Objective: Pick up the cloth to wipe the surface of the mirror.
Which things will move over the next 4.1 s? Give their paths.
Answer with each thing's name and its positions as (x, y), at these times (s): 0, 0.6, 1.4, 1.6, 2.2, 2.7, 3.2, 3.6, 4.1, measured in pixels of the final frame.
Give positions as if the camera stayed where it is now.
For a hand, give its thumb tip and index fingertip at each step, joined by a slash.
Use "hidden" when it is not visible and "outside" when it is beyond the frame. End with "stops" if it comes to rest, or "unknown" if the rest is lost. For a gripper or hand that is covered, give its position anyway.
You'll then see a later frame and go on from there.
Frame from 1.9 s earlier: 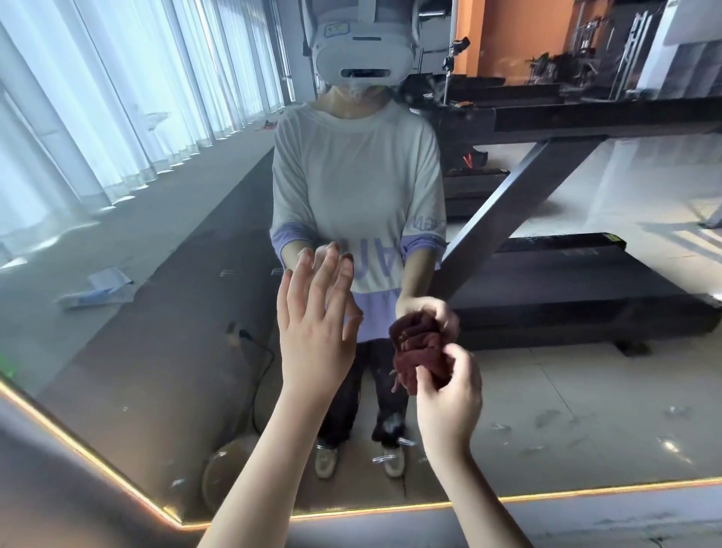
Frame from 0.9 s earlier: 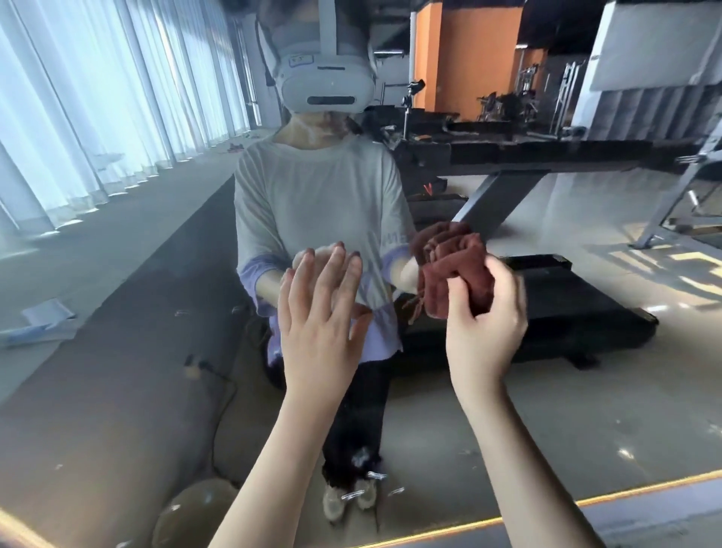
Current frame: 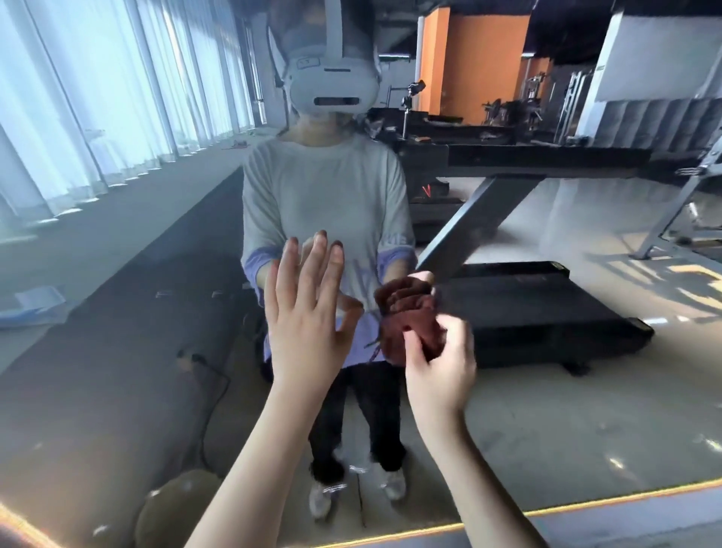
dark red cloth: (410, 333) (450, 345) (455, 288) (454, 261) (465, 261) (489, 292) (476, 339) (432, 373) (497, 319)
left hand: (345, 295)/(329, 243) (348, 298)/(326, 247) (362, 303)/(365, 256) (362, 303)/(363, 257) (392, 293)/(390, 249) (391, 293)/(389, 250) (393, 299)/(387, 250) (389, 298)/(387, 251) (388, 295)/(386, 252)
right hand: (414, 328)/(429, 316) (452, 346)/(469, 331) (462, 286)/(473, 272) (468, 260)/(478, 242) (481, 260)/(491, 241) (501, 290)/(512, 286) (479, 341)/(489, 325) (435, 376)/(449, 360) (501, 316)/(519, 308)

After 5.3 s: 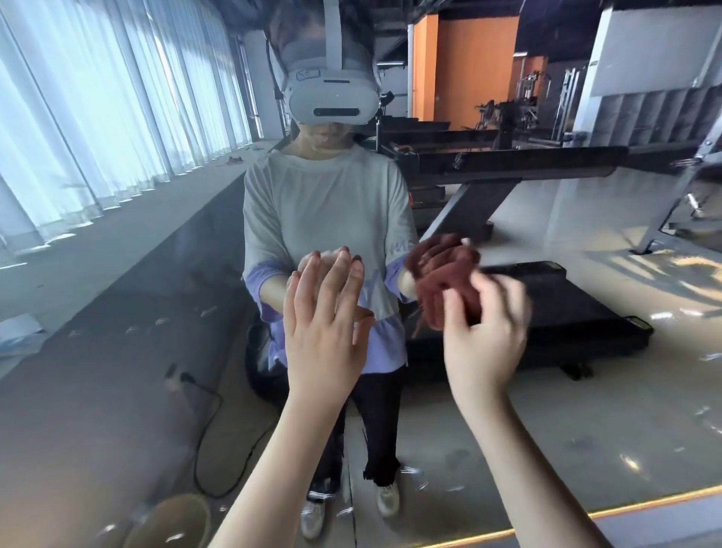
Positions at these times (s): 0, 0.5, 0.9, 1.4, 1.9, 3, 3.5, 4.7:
dark red cloth: (448, 288) (452, 321) (459, 344) (471, 354) (486, 301) (492, 355) (486, 368) (561, 279)
left hand: (354, 305)/(347, 260) (352, 305)/(344, 258) (368, 306)/(347, 259) (380, 310)/(379, 268) (395, 316)/(391, 269) (402, 313)/(386, 272) (403, 313)/(387, 273) (436, 309)/(430, 263)
right hand: (457, 287)/(471, 274) (462, 320)/(468, 309) (469, 341)/(474, 331) (477, 353)/(487, 346) (496, 298)/(504, 288) (504, 352)/(510, 351) (494, 364)/(504, 365) (569, 278)/(579, 273)

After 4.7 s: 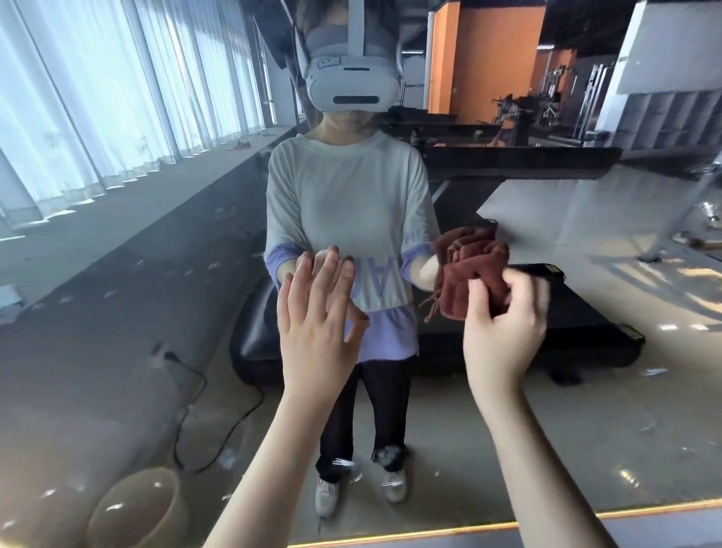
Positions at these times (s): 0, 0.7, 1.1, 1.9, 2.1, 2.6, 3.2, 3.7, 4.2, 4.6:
dark red cloth: (472, 282) (463, 333) (444, 366) (437, 367) (486, 330) (485, 308) (522, 254) (507, 314) (460, 362) (462, 371)
left hand: (352, 305)/(339, 258) (356, 308)/(341, 261) (356, 309)/(340, 262) (349, 304)/(337, 264) (372, 311)/(367, 264) (385, 315)/(380, 267) (399, 305)/(400, 252) (406, 303)/(398, 255) (406, 302)/(395, 255) (402, 307)/(397, 261)
right hand: (477, 281)/(491, 277) (467, 334)/(476, 333) (447, 366)/(461, 365) (445, 366)/(455, 358) (490, 330)/(509, 318) (495, 308)/(504, 298) (536, 257)/(551, 238) (514, 315)/(525, 309) (470, 361)/(474, 355) (469, 373)/(483, 361)

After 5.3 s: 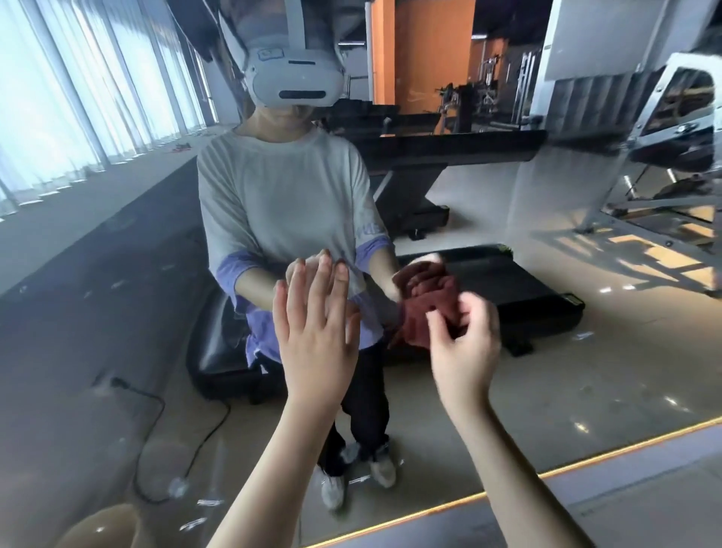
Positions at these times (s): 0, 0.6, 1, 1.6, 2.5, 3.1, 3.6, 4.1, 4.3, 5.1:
dark red cloth: (430, 311) (451, 289) (454, 254) (523, 257) (479, 330) (465, 363) (512, 307) (503, 294) (536, 252) (528, 225)
left hand: (344, 303)/(331, 261) (370, 287)/(353, 245) (387, 282)/(365, 240) (408, 279)/(395, 235) (414, 293)/(409, 254) (416, 302)/(414, 264) (411, 302)/(410, 265) (421, 289)/(418, 253) (445, 259)/(449, 211) (441, 257)/(447, 209)
right hand: (436, 311)/(454, 299) (456, 289)/(463, 267) (466, 249)/(469, 234) (528, 259)/(541, 249) (491, 327)/(495, 323) (464, 372)/(482, 358) (520, 305)/(529, 300) (510, 289)/(513, 282) (545, 249)/(554, 233) (536, 226)/(543, 206)

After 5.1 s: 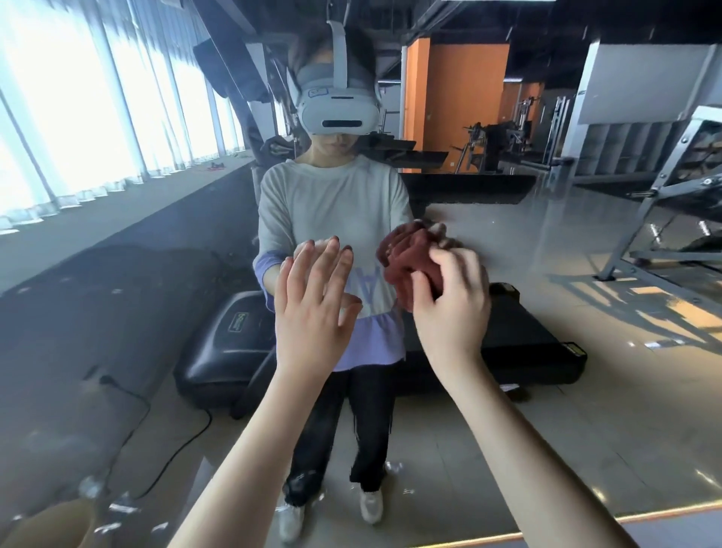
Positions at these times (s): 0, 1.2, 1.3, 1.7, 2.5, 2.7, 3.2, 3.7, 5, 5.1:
dark red cloth: (414, 270) (431, 275) (468, 274) (465, 309) (436, 375) (487, 350) (462, 335) (481, 254) (489, 252) (516, 248)
left hand: (342, 292)/(338, 248) (357, 281)/(350, 235) (357, 280)/(350, 235) (356, 279)/(355, 238) (384, 307)/(382, 258) (385, 306)/(383, 259) (383, 302)/(383, 260) (383, 301)/(381, 260) (408, 288)/(395, 236) (409, 285)/(396, 237)
right hand: (421, 272)/(428, 253) (439, 276)/(451, 262) (473, 277)/(490, 268) (466, 312)/(483, 303) (436, 382)/(451, 369) (489, 354)/(504, 350) (473, 332)/(475, 324) (495, 251)/(505, 230) (497, 248)/(511, 231) (525, 242)/(541, 228)

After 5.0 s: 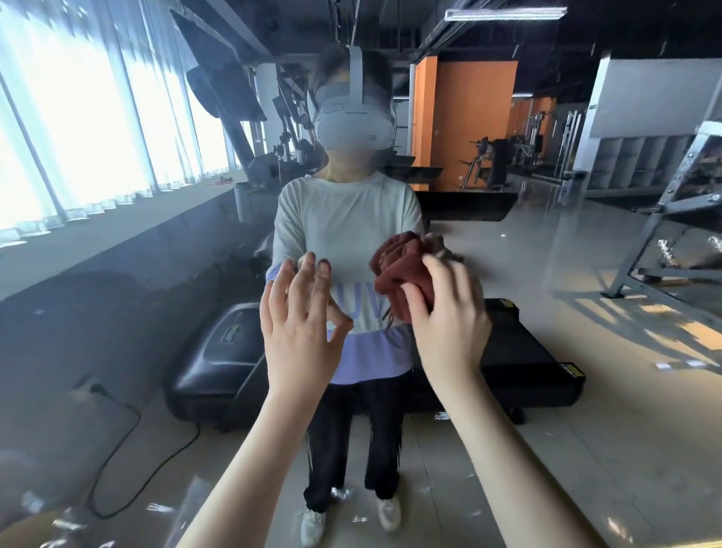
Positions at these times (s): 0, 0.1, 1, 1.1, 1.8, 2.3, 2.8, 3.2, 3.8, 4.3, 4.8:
dark red cloth: (404, 279) (433, 275) (416, 360) (408, 361) (420, 374) (470, 338) (458, 315) (451, 276) (515, 251) (471, 307) (509, 322)
left hand: (337, 312)/(312, 261) (336, 309)/(313, 262) (344, 324)/(336, 278) (344, 325)/(336, 279) (352, 329)/(340, 284) (362, 325)/(357, 280) (372, 317)/(373, 274) (371, 318)/(373, 275) (380, 315)/(375, 274) (385, 317)/(373, 275) (377, 319)/(371, 275)
right hand: (410, 275)/(427, 257) (439, 269)/(459, 255) (415, 363)/(433, 341) (411, 360)/(427, 343) (423, 374)/(443, 363) (469, 337)/(490, 328) (460, 316)/(479, 295) (458, 275)/(472, 261) (521, 256)/(534, 252) (478, 308)/(491, 304) (516, 328)/(531, 316)

